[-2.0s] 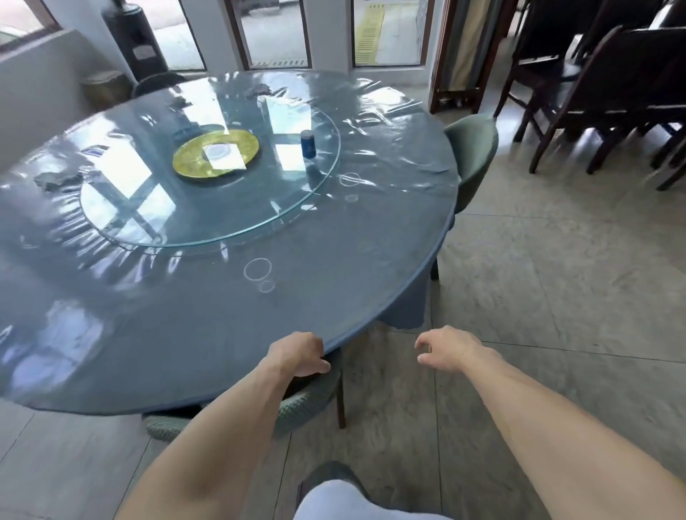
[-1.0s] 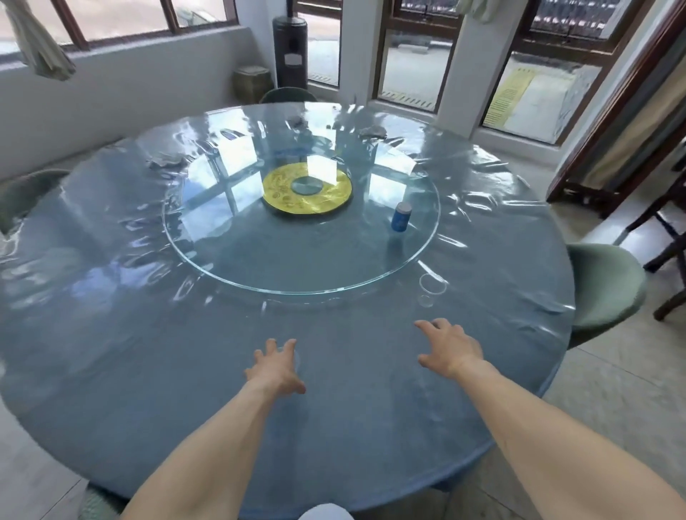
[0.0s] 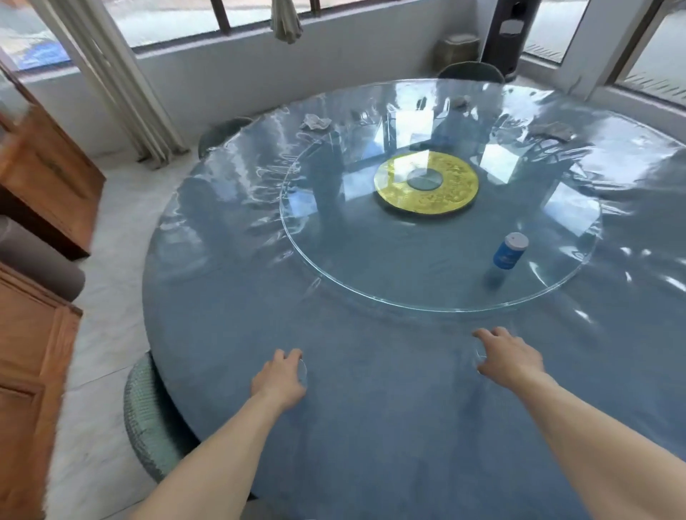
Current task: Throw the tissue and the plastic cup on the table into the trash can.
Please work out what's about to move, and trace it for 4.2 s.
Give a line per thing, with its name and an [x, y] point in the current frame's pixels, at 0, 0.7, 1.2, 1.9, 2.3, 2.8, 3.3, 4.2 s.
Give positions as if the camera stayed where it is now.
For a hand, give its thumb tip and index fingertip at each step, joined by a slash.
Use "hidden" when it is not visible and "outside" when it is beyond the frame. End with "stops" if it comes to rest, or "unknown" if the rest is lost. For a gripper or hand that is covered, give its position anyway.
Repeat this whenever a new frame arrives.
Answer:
clear plastic cup: [300, 373] [145, 482] outside outside outside outside [39, 198] [139, 121]
clear plastic cup: [481, 353] [261, 377] [6, 486] outside [8, 299] [37, 232] [87, 187] [164, 126]
left hand: [297, 384]/[298, 360] [140, 504]/[132, 466] outside outside outside outside [28, 196]/[30, 189] [131, 115]/[138, 111]
right hand: [480, 358]/[473, 330] [261, 389]/[242, 361] outside outside [5, 309]/outside [30, 238]/[31, 222] [78, 192]/[84, 181] [152, 126]/[166, 120]

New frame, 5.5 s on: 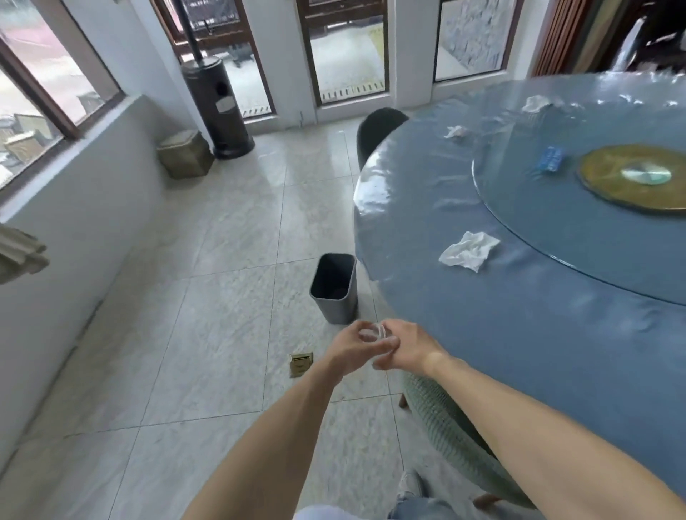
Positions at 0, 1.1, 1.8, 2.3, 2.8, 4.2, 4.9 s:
clear plastic cup: [372, 335] [487, 294] [440, 290] [330, 248] [263, 189] [319, 106] [380, 92]
clear plastic cup: [381, 336] [487, 295] [440, 291] [331, 249] [264, 190] [319, 106] [380, 93]
crumpled white tissue: [469, 250] [469, 250] [407, 251] [296, 229] [224, 189] [290, 102] [367, 81]
left hand: [397, 340]/[381, 330] [455, 270]/[487, 249] [407, 243]/[428, 247] [294, 220]/[305, 225] [224, 185]/[232, 190] [290, 101]/[294, 103] [369, 80]/[372, 84]
right hand: [374, 365]/[383, 344] [466, 291]/[494, 295] [423, 284]/[454, 291] [313, 247]/[339, 244] [251, 192]/[272, 186] [311, 105]/[326, 103] [374, 92]/[387, 92]

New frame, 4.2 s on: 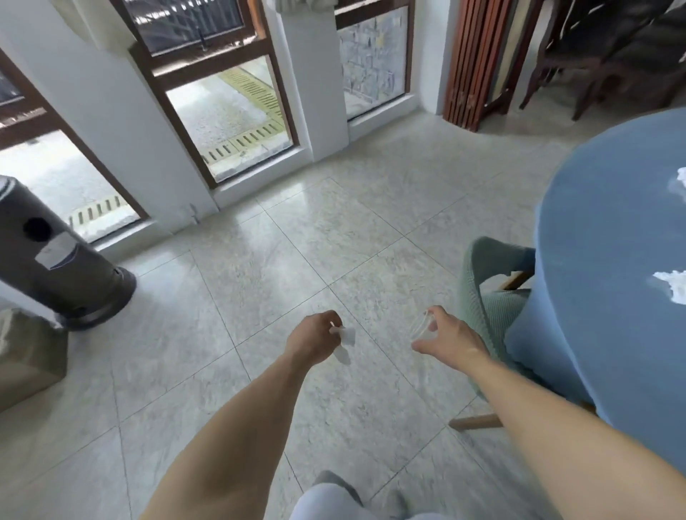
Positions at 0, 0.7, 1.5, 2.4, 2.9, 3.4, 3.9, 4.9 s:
clear plastic cup: [424, 329] [508, 241] [647, 282] [651, 300] outside [657, 229] [638, 226] [354, 284]
clear plastic cup: [427, 330] [509, 242] [647, 284] [649, 301] outside [656, 229] [636, 226] [352, 283]
crumpled white tissue: [343, 341] [436, 214] [590, 236] [656, 264] [677, 193] [682, 195] [646, 213] [420, 296]
crumpled white tissue: [673, 285] [673, 285] [673, 285] [670, 273] [678, 196] [684, 198] [645, 218] [420, 304]
crumpled white tissue: [682, 178] [682, 178] [682, 178] [682, 178] [682, 178] outside [650, 211] [420, 296]
left hand: [332, 332]/[341, 331] [434, 205]/[442, 211] [603, 227]/[607, 236] [675, 262]/[675, 273] outside [685, 189]/outside [649, 216]/[649, 217] [424, 304]/[424, 312]
right hand: [410, 340]/[425, 307] [493, 242]/[520, 236] [626, 274]/[661, 290] [637, 284]/[668, 315] [669, 202]/outside [641, 219]/[673, 238] [620, 217]/[653, 238] [365, 273]/[347, 300]

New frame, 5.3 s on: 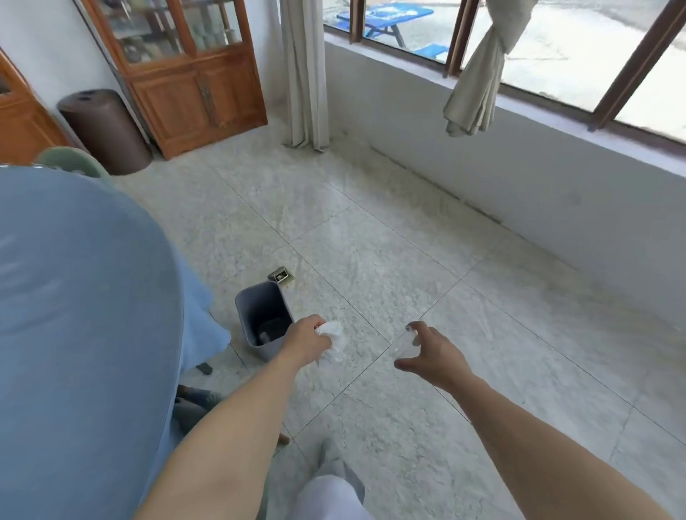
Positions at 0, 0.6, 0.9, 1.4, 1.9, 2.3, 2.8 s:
clear plastic cup: [406, 343] [375, 234] [369, 193] [313, 207] [252, 223] [254, 269] [259, 306]
clear plastic cup: [408, 344] [377, 234] [370, 193] [314, 207] [253, 221] [254, 268] [259, 305]
crumpled white tissue: [331, 341] [322, 249] [328, 217] [279, 250] [246, 272] [261, 299] [273, 324]
crumpled white tissue: [331, 341] [324, 241] [331, 206] [281, 235] [243, 258] [254, 287] [267, 315]
crumpled white tissue: [331, 341] [322, 250] [327, 219] [278, 253] [247, 274] [261, 299] [273, 324]
left hand: [323, 336]/[325, 331] [317, 247]/[317, 246] [321, 219]/[322, 216] [269, 252]/[270, 251] [244, 272]/[236, 278] [259, 299]/[253, 308] [270, 324]/[270, 333]
right hand: [393, 356]/[406, 321] [369, 242]/[373, 220] [366, 203]/[363, 186] [307, 215]/[293, 204] [258, 228]/[241, 221] [260, 269]/[244, 269] [264, 306]/[252, 302]

